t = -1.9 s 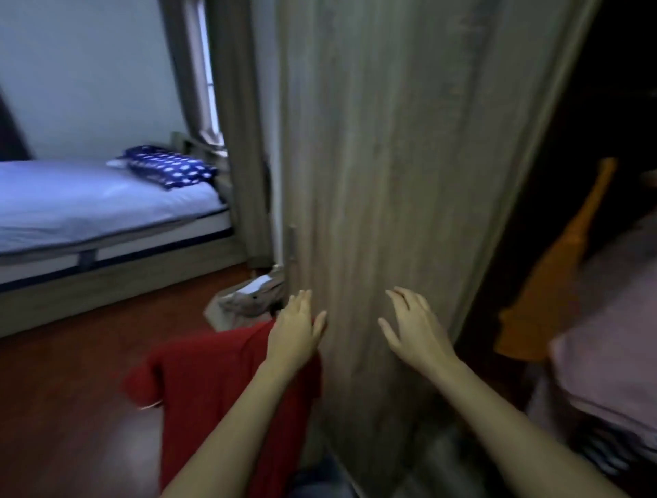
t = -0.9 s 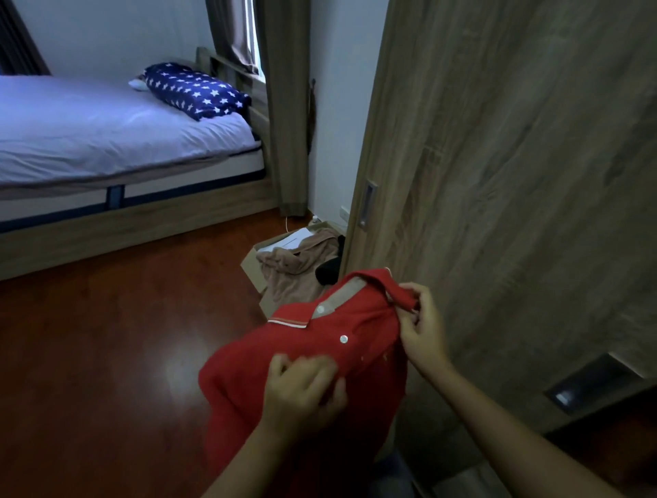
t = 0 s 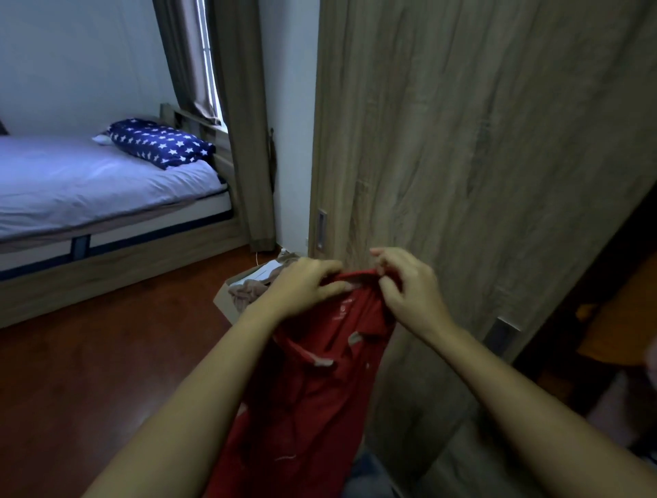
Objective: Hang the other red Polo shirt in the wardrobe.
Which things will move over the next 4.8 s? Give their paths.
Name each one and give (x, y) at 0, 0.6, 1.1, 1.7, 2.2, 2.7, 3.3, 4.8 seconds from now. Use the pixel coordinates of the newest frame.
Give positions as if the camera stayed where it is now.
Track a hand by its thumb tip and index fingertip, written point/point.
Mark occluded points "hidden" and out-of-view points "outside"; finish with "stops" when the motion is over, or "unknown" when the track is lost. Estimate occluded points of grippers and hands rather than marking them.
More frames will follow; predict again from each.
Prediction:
red polo shirt with white trim: (308, 390) outside outside hidden hidden hidden outside outside
left hand: (348, 284)/(337, 284) (425, 270)/(432, 264) outside unknown
right hand: (386, 278)/(375, 270) outside/(652, 351) unknown

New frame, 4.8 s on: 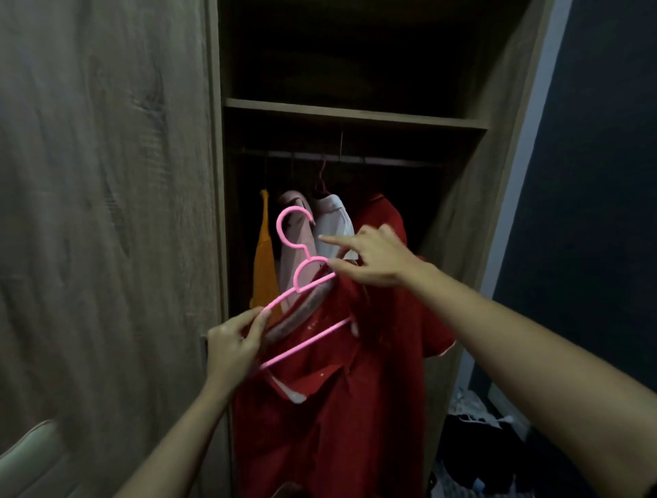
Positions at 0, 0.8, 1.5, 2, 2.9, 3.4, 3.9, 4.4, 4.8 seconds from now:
red polo shirt with white trim: (349, 400) (396, 371) (369, 371) (371, 357) (380, 369) (372, 357) (356, 349) (358, 356) (350, 357)
pink plastic hanger: (311, 293) (394, 262) (389, 258) (368, 246) (410, 238) (389, 230) (350, 209) (369, 223) (354, 224)
left hand: (264, 315)/(263, 309) (282, 330)/(289, 317) (335, 282)/(322, 257) (309, 261)/(318, 256) (220, 256)/(216, 264) (293, 242)/(297, 244) (251, 228)/(253, 237) (275, 236)/(276, 248) (296, 250)/(283, 259)
right hand: (332, 259)/(324, 242) (423, 240)/(454, 262) (419, 254)/(428, 271) (456, 248)/(450, 244) (454, 241)/(462, 243) (431, 235)/(434, 238) (483, 248)/(484, 254) (441, 243)/(441, 247) (428, 239)/(431, 235)

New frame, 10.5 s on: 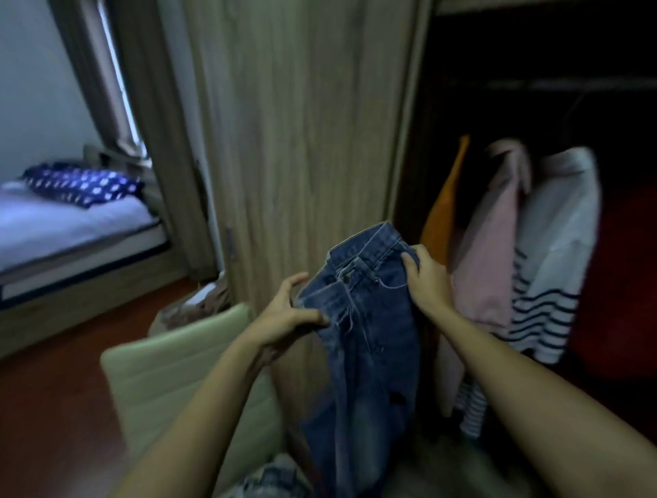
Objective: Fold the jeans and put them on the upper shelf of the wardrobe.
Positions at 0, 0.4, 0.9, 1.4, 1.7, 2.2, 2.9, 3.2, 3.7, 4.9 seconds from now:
blue jeans: (364, 354) (417, 244) (490, 235) (491, 226) (502, 208) (516, 225) (514, 267) (494, 261) (491, 286) (452, 307)
left hand: (329, 310)/(318, 274) (325, 75)/(321, 48) (381, 9)/(366, 21) outside/(481, 22) outside outside outside outside (448, 114)/(471, 181) (456, 106)/(442, 61)
right hand: (415, 245)/(413, 248) (608, 56)/(601, 41) outside outside outside outside outside (603, 284)/(619, 252) (632, 197)/(602, 195) outside

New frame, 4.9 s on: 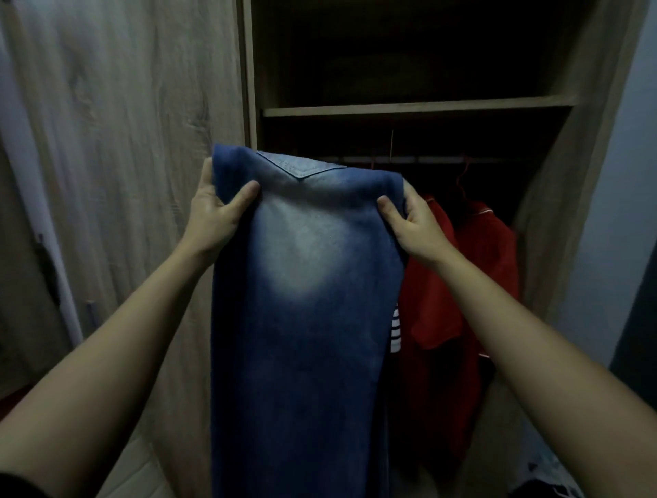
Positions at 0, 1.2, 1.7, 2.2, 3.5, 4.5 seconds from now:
blue jeans: (303, 323) (273, 284) (267, 309) (261, 334) (264, 328) (291, 323)
left hand: (257, 185)/(242, 160) (206, 178)/(207, 137) unknown
right hand: (377, 195)/(372, 182) (356, 215)/(331, 213) unknown

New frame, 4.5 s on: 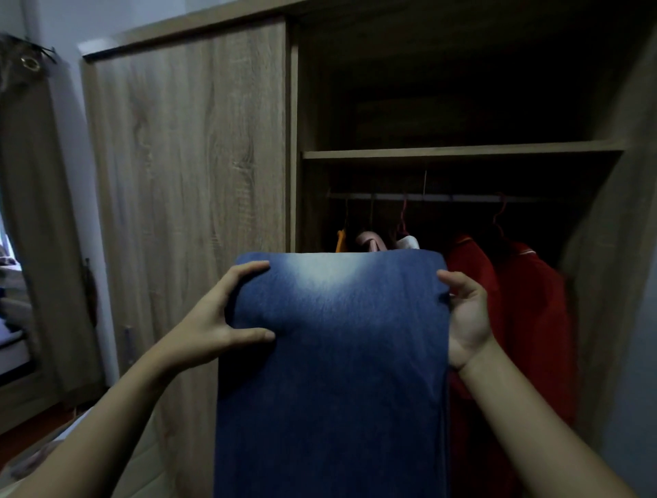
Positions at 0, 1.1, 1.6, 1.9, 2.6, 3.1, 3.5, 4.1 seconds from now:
blue jeans: (337, 375) (324, 375) (324, 364) (326, 371) (310, 384) (324, 396) (338, 414) (324, 401)
left hand: (273, 338)/(272, 263) (265, 293)/(259, 271) (252, 247)/(260, 246) (256, 246)/(250, 252) (232, 234)/(248, 240) (255, 253)/(252, 272) (274, 316)/(259, 293) (273, 326)/(267, 281)
right hand: (440, 278)/(397, 264) (408, 345)/(387, 310) (410, 265)/(413, 253) (432, 262)/(412, 272) (369, 298)/(373, 288) (374, 293)/(369, 292) (396, 293)/(378, 309) (409, 338)/(392, 311)

